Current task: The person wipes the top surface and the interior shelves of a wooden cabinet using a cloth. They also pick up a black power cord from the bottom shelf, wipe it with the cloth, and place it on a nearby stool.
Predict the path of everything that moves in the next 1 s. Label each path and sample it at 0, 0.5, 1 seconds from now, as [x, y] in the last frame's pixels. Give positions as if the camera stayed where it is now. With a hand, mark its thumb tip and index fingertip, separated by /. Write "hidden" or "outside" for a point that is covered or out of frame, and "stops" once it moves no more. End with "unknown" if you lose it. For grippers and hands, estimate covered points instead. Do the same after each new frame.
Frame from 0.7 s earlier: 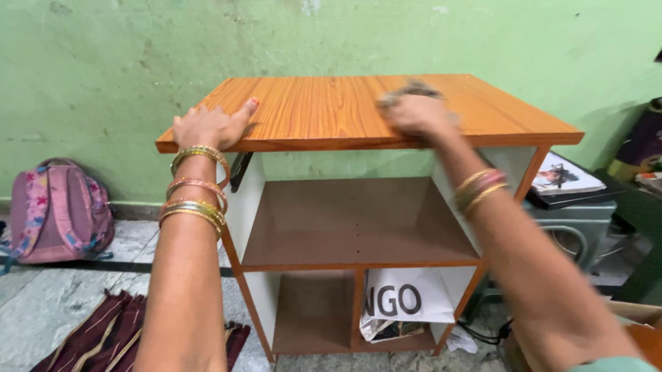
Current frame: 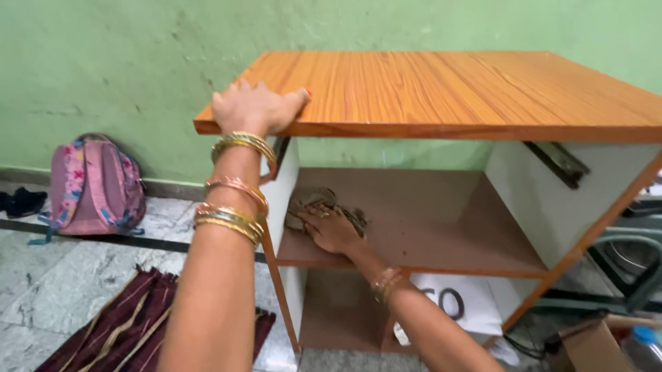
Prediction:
dirty brown cloth: [325, 209] [413, 176] [441, 225]
left hand: [307, 91]/[261, 91] [305, 83]/[261, 96] [311, 76]/[264, 90]
right hand: [309, 225]/[303, 210] [404, 184]/[394, 174] [414, 230]/[425, 222]

